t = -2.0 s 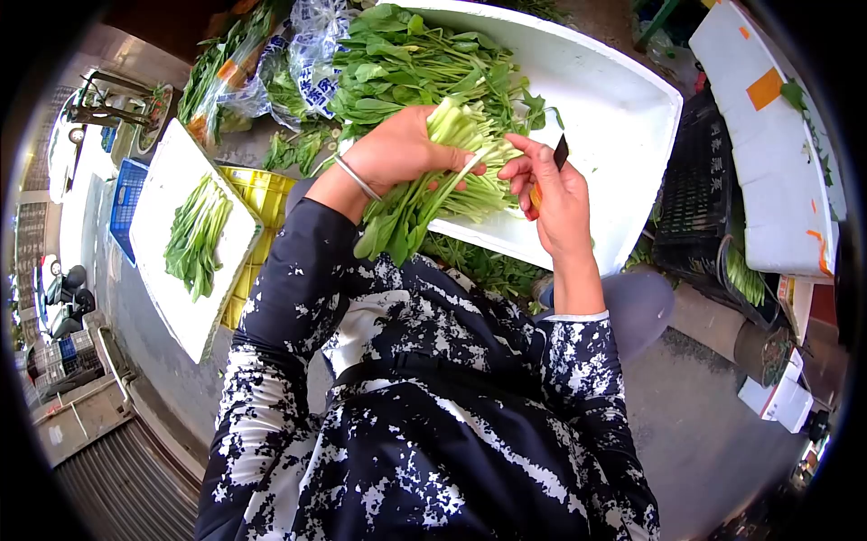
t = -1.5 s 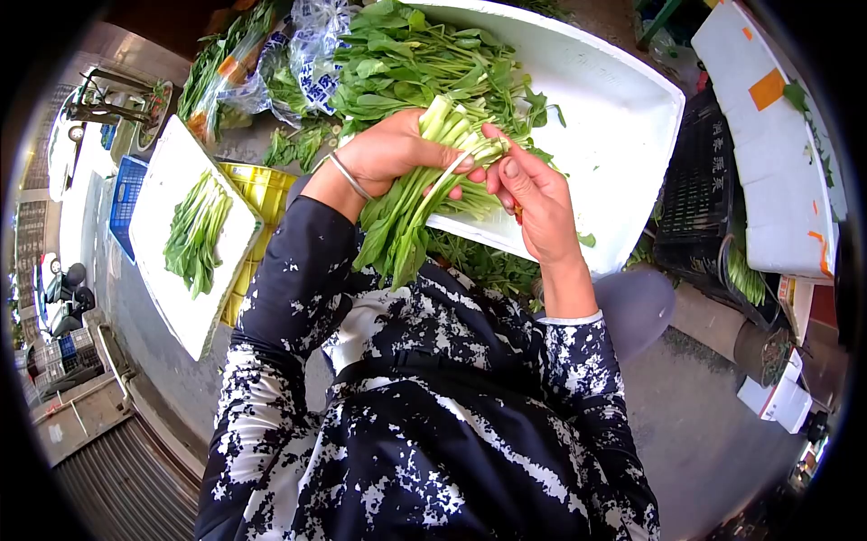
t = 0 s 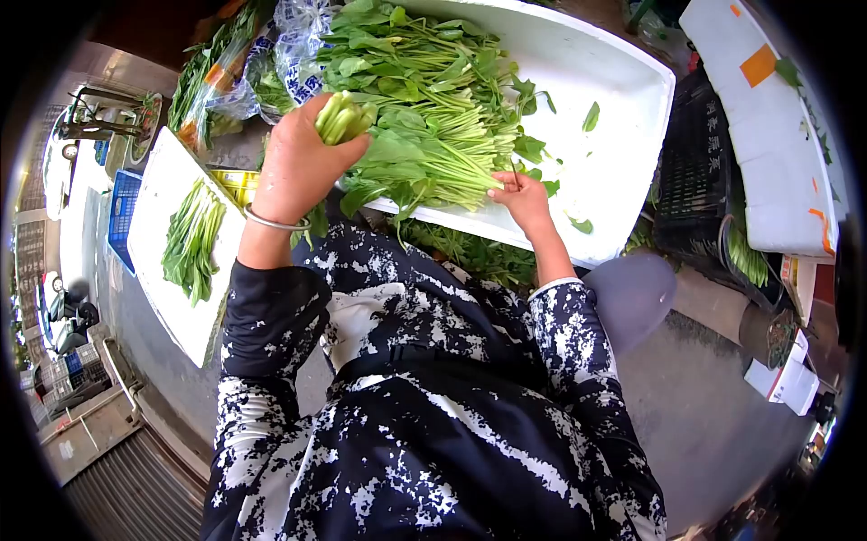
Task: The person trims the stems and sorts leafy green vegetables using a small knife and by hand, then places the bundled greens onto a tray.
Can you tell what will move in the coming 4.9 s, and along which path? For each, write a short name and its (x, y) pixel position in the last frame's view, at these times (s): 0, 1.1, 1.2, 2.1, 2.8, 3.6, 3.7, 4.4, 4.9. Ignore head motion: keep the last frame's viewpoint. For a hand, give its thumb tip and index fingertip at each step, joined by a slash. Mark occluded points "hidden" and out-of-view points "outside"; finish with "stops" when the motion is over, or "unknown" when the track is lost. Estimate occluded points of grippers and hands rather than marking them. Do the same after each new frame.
small knife with orange-red handle: (516, 180) (511, 182) (499, 172) hidden hidden (581, 235) (580, 234) (665, 228) (588, 232)
large bunch of leafy greens: (332, 146) (373, 143) (381, 145) (453, 225) (451, 251) (482, 225) (479, 226) (462, 257) (475, 226)
left hand: (363, 136)/(348, 114) (412, 153)/(390, 124) (418, 158)/(396, 128) (483, 243)/(492, 188) (475, 276)/(500, 233) (523, 230)/(518, 193) (520, 224)/(514, 188) (482, 281)/(490, 255) (499, 262)/(492, 220)
right hand: (490, 193)/(497, 178) (520, 136)/(488, 105) (510, 160)/(486, 105) (568, 227)/(548, 186) (558, 262)/(530, 224) (555, 218)/(546, 194) (556, 214)/(547, 195) (631, 202)/(637, 185) (528, 230)/(526, 201)

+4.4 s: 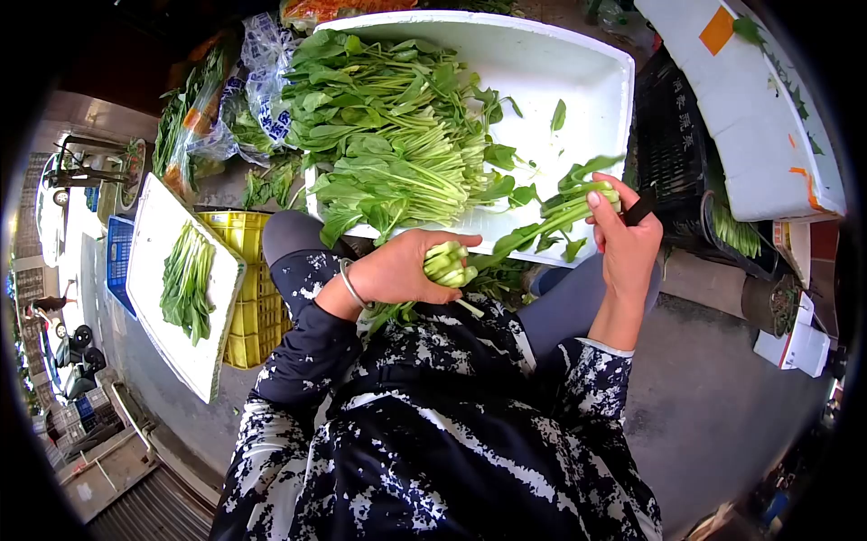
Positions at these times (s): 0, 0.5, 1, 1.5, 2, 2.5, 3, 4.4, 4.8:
small knife with orange-red handle: (631, 216) (547, 234) (442, 259) (484, 181) (483, 178) (481, 173) (435, 198) (478, 173) (467, 193)
large bunch of leafy greens: (431, 275) (434, 245) (382, 270) (338, 268) (291, 241) (357, 196) (369, 219) (323, 222) (299, 239)
left hand: (452, 295)/(458, 269) (462, 275)/(449, 236) (410, 288)/(388, 251) (358, 263)/(343, 223) (313, 215)/(302, 193) (393, 202)/(388, 162) (417, 216)/(392, 184) (356, 206)/(337, 173) (323, 215)/(309, 183)
right hand: (592, 196)/(597, 178) (486, 240)/(480, 213) (407, 274)/(396, 239) (467, 186)/(474, 178) (458, 189)/(465, 179) (427, 188)/(428, 169) (435, 209)/(430, 160) (472, 170)/(473, 163) (453, 200)/(460, 199)

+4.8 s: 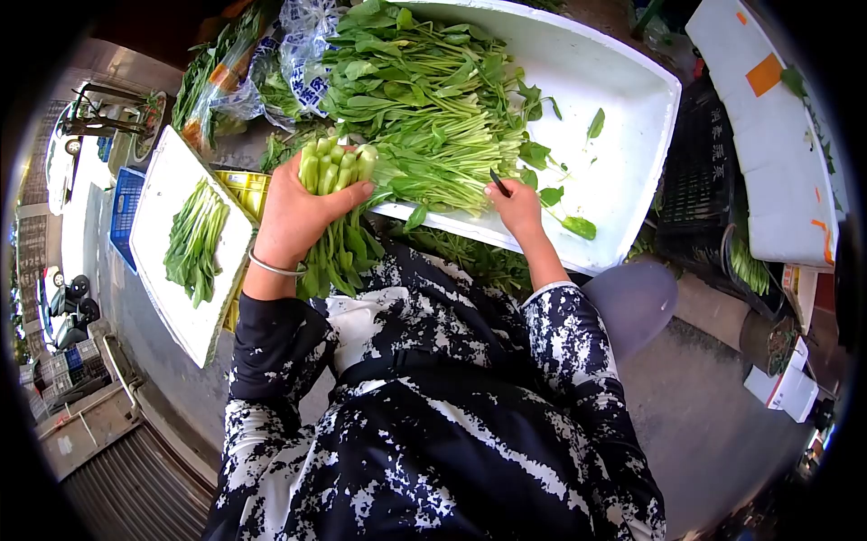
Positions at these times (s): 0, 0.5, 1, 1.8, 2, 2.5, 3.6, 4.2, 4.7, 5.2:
small knife with orange-red handle: (501, 187) (518, 170) (509, 200) (489, 209) (494, 206) (523, 195) (525, 199) (519, 196) (514, 209) (517, 216)
large bunch of leafy greens: (335, 210) (348, 208) (414, 221) (335, 210) (326, 214) (300, 224) (203, 253) stops
small bunch of leafy greens: hidden hidden hidden hidden hidden hidden hidden (460, 163) (423, 178) (427, 177)
left hand: (364, 188)/(352, 152) (383, 204)/(367, 179) (452, 215)/(443, 191) (355, 174)/(351, 141) (344, 184)/(337, 143) (333, 191)/(320, 160) (245, 228)/(211, 208) (416, 233)/(421, 224) (457, 194)/(460, 188) (472, 198)/(469, 192)
right hand: (486, 192)/(493, 191) (491, 167)/(490, 161) (507, 169)/(472, 164) (477, 218)/(484, 208) (482, 214)/(490, 204) (500, 198)/(502, 193) (500, 187)/(503, 183) (495, 185)/(494, 182) (485, 204)/(487, 196) (486, 210)/(487, 203)

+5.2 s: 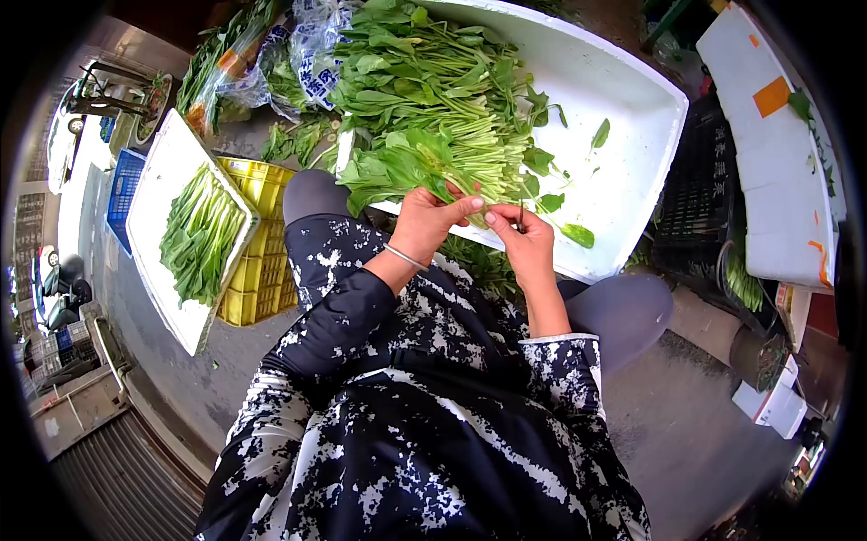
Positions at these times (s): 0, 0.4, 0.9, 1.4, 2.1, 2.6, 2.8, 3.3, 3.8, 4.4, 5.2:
small knife with orange-red handle: (520, 220) (544, 233) (516, 241) (525, 238) (536, 234) (535, 239) (542, 237) (516, 253) (504, 259) (582, 240) (521, 212)
small bunch of leafy greens: (433, 176) (433, 177) (441, 183) (444, 188) (446, 184) (443, 199) (475, 196) (452, 197) (444, 200) (399, 234) (401, 217)
left hand: (478, 200)/(474, 193) (489, 201)/(487, 193) (491, 206)/(489, 192) (490, 219)/(490, 205) (478, 219)/(477, 203) (472, 210)/(471, 212) (483, 234)/(461, 244) (488, 221)/(490, 215) (477, 211)/(482, 202) (436, 251)/(440, 245) (443, 240)/(446, 223)
right hand: (490, 213)/(491, 205) (563, 200)/(539, 194) (526, 212)/(503, 202) (503, 220)/(501, 214) (516, 222)/(517, 223) (508, 229)/(507, 224) (513, 227)/(514, 221) (492, 245)/(494, 231) (517, 230)/(502, 207) (606, 212)/(587, 208) (505, 203)/(501, 199)

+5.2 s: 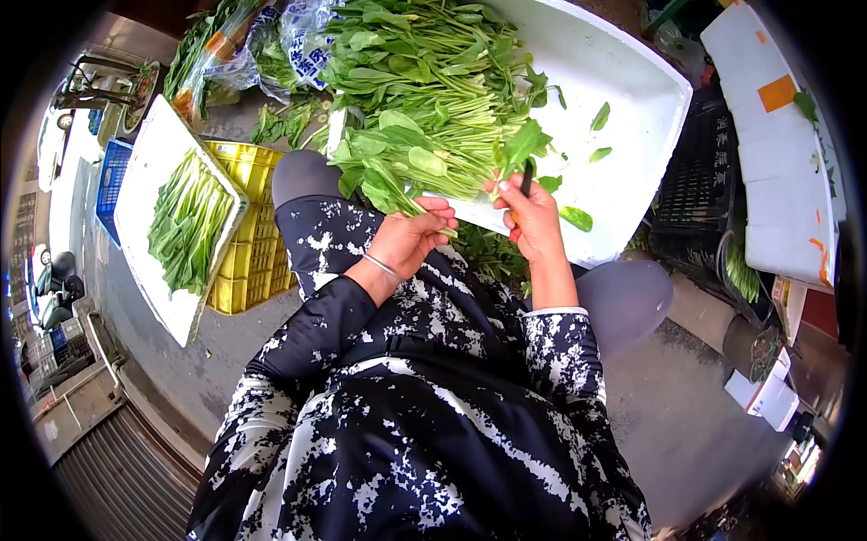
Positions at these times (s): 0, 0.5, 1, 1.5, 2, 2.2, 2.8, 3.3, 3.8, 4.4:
small knife with orange-red handle: (522, 193) (484, 184) (518, 182) (508, 193) (504, 204) (514, 202) (498, 233) (480, 187) (491, 188) (523, 194)
small bunch of leafy greens: (396, 197) (381, 204) (380, 204) (385, 198) (406, 187) (399, 187) (350, 195) (416, 156) (439, 159) (451, 166)
left hand: (441, 221)/(443, 204) (427, 221)/(425, 208) (427, 220)/(427, 207) (433, 200)/(432, 193) (426, 178)/(435, 180) (420, 190)/(432, 183) (319, 205)/(341, 166) (394, 146)/(420, 138) (425, 151)/(449, 149) (447, 153)/(463, 155)
right hand: (505, 184)/(501, 180) (481, 190)/(483, 179) (490, 182)/(492, 176) (485, 180)/(484, 177) (476, 203)/(473, 198) (501, 185)/(485, 193) (500, 190)/(478, 186) (477, 199)/(481, 146) (491, 204)/(490, 157) (522, 202)/(530, 156)

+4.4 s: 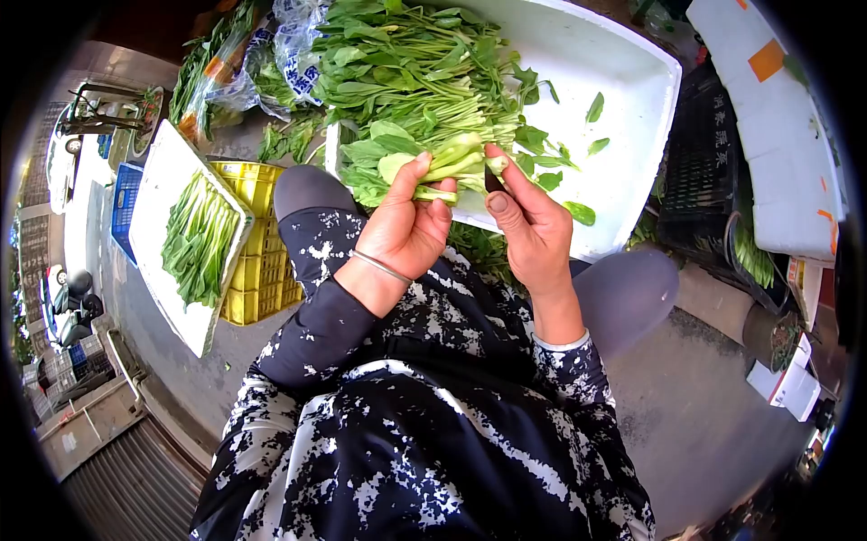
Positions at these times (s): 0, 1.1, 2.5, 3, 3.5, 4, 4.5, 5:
small knife with orange-red handle: (493, 187) (528, 186) (539, 218) (572, 209) (652, 210) (532, 220) (556, 220) (514, 251)
small bunch of leafy greens: (423, 168) (412, 168) (384, 169) (393, 179) (407, 184) (425, 180) (443, 173) (433, 154)
left hand: (421, 155)/(439, 156) (422, 153)/(435, 153) (437, 195)/(441, 167) (458, 215)/(455, 195) (449, 201)/(458, 193) (448, 190)/(462, 189) (469, 220)/(476, 204) (473, 201)/(485, 175)
right hand: (491, 195)/(497, 149) (527, 190)/(537, 153) (500, 217)/(507, 208) (537, 202)/(541, 195) (630, 188)/(639, 186) (484, 216)/(492, 189) (545, 193)/(525, 191) (515, 211)/(495, 211)

